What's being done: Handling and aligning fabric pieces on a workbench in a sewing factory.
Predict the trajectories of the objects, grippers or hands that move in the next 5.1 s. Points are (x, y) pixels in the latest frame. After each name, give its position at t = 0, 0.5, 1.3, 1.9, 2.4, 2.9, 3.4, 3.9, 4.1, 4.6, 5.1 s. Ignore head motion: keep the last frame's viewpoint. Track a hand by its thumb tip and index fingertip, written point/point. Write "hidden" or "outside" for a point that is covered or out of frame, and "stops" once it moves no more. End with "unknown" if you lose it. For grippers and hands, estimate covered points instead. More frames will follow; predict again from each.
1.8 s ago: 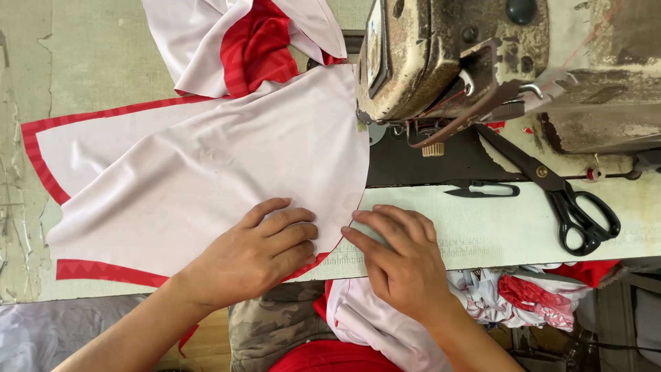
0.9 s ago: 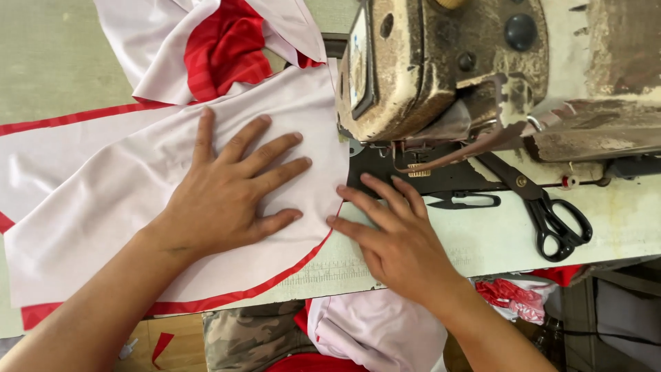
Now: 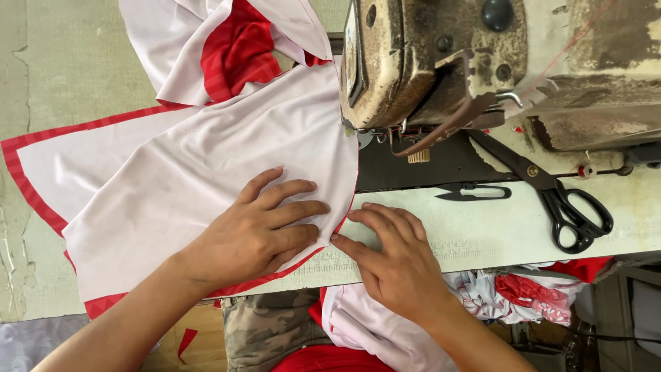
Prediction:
white sleeve panel with red patterned side: (196, 181) (196, 180) (192, 177) (184, 166) (184, 169) (182, 179) (196, 174) (200, 186) (205, 187) (217, 172) (220, 175)
left hand: (311, 239)/(318, 238) (312, 243)/(325, 230) (314, 217)/(300, 214) (296, 205)/(321, 159) (309, 180)/(315, 121) (309, 190)/(316, 130) (303, 233)/(324, 188) (330, 211)/(331, 159) (316, 234)/(327, 190) (295, 251)/(297, 249) (307, 248)/(326, 231)
right hand: (360, 249)/(334, 240) (365, 247)/(340, 229) (356, 244)/(332, 219) (356, 246)/(330, 220) (372, 203)/(346, 185) (364, 226)/(338, 195) (356, 237)/(329, 215) (368, 201)/(346, 184) (366, 224)/(343, 197) (348, 254)/(327, 239) (348, 257)/(322, 239)

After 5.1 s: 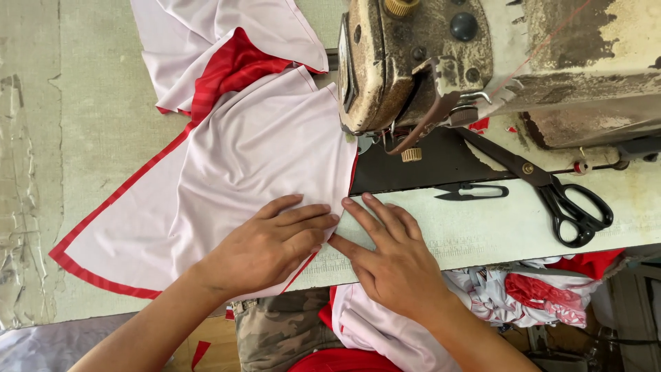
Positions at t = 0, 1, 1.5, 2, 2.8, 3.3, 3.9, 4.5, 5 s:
white sleeve panel with red patterned side: (232, 181) (231, 181) (241, 179) (241, 174) (261, 171) (267, 169) (264, 170) (267, 175) (266, 176)
left hand: (315, 246)/(332, 230) (335, 203)/(341, 156) (318, 239)/(333, 209) (322, 245)/(342, 214) (334, 235)/(348, 203) (340, 230)/(357, 202) (350, 242)/(351, 213) (359, 239)/(349, 233) (357, 238)/(353, 231)
right hand: (354, 254)/(328, 237) (371, 218)/(352, 208) (366, 248)/(337, 232) (364, 248)/(340, 232) (379, 239)/(355, 230) (383, 230)/(358, 221) (384, 247)/(365, 242) (385, 249)/(362, 240) (384, 251)/(362, 237)

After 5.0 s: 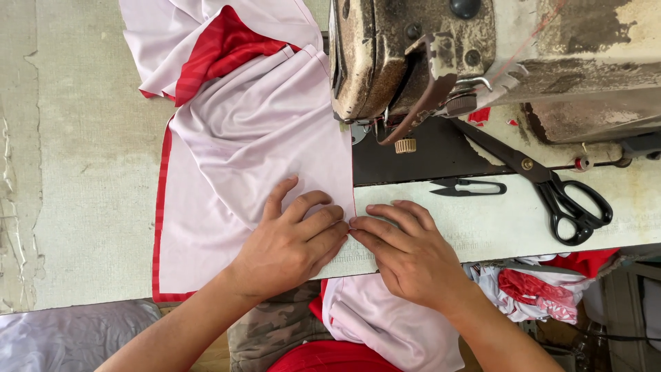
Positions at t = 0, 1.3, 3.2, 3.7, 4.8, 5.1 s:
white sleeve panel with red patterned side: (253, 165) (232, 107) (196, 104) (205, 110) (213, 141) (213, 141)
white and red fabric panel: hidden hidden hidden hidden (409, 353) (369, 371)
white fabric panel with red edge: hidden hidden hidden hidden (409, 357) outside
left hand: (346, 232)/(343, 225) (322, 177)/(331, 164) (317, 119)/(331, 91) (315, 109)/(317, 74) (369, 369)/(387, 361) outside/(317, 370)
right hand: (374, 246)/(352, 232) (361, 193)/(345, 170) unknown

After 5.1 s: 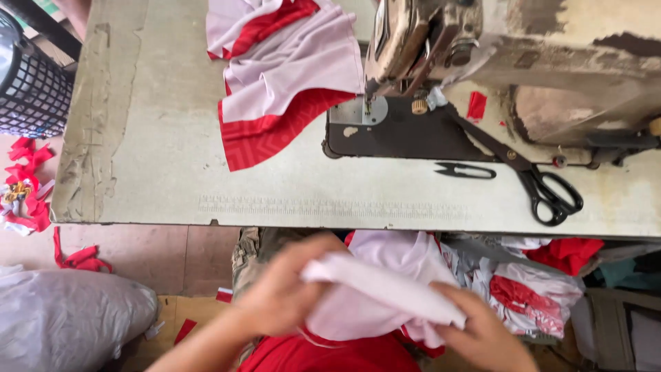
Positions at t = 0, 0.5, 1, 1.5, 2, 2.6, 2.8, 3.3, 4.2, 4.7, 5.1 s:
white and red fabric panel: (377, 295) (261, 167) (256, 172) (258, 174) (263, 173) (309, 174) (313, 164) (306, 160) (338, 161) (341, 169) (340, 168)
white fabric panel with red edge: (377, 300) (300, 213) (256, 200) (285, 207) (289, 208) (314, 191) (314, 176) (316, 169) (336, 173) (354, 175) (355, 174)
left hand: (324, 271)/(341, 268) (292, 224)/(295, 196) (324, 208)/(328, 190) (316, 184)/(320, 181) (314, 194)/(314, 183) (272, 109)/(273, 113) (230, 70)/(225, 84) (216, 76)/(211, 86) (304, 155)/(310, 138) (331, 183)/(328, 167) (327, 174)/(326, 173)
right hand: (431, 321)/(420, 293) (449, 264)/(440, 256) (364, 215)/(357, 198) (353, 221)/(353, 219) (359, 219)/(354, 216) (403, 218)/(399, 216) (449, 199)/(443, 195) (452, 183)/(442, 175) (370, 183)/(346, 162) (362, 188)/(341, 188) (353, 184)/(341, 194)

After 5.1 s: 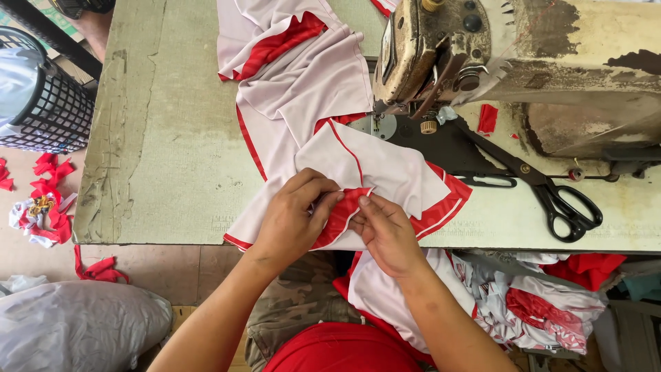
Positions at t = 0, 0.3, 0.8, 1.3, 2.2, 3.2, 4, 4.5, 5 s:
white and red fabric panel: (351, 181) (348, 184) (317, 188) (93, 99) (199, 92) stops
white fabric panel with red edge: (367, 191) (374, 191) (379, 189) (341, 218) (382, 300) (258, 167) (268, 158) stops
left hand: (339, 192)/(338, 191) (341, 200)/(332, 195) (288, 163)/(293, 162) (76, 32)/(97, 23) (327, 296)/(338, 281) (351, 154)/(353, 140) (355, 131)/(365, 133) (360, 132)/(359, 133) (369, 145)/(368, 147)
right hand: (365, 200)/(353, 210) (366, 196)/(352, 209) (385, 201)/(372, 208) (462, 192)/(456, 183) (412, 310)/(390, 285) (370, 194)/(369, 183) (368, 187)/(371, 177) (365, 188)/(369, 165) (373, 181)/(372, 178)

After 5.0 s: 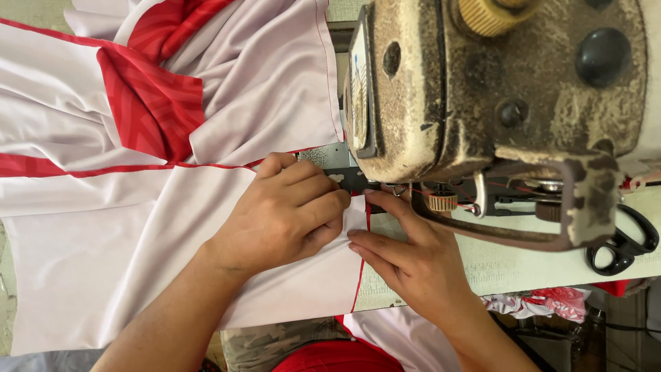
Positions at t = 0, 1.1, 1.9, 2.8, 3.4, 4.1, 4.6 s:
left hand: (344, 202)/(343, 203) (338, 179)/(340, 172) (328, 154)/(337, 141) (336, 143)/(339, 139) (336, 142)/(338, 137) (345, 199)/(339, 176) (337, 268)/(340, 242)
right hand: (355, 243)/(353, 238) (364, 189)/(373, 190) (364, 226)/(358, 193) (371, 219)/(365, 183) (370, 225)/(364, 174) (436, 232)/(443, 195) unknown

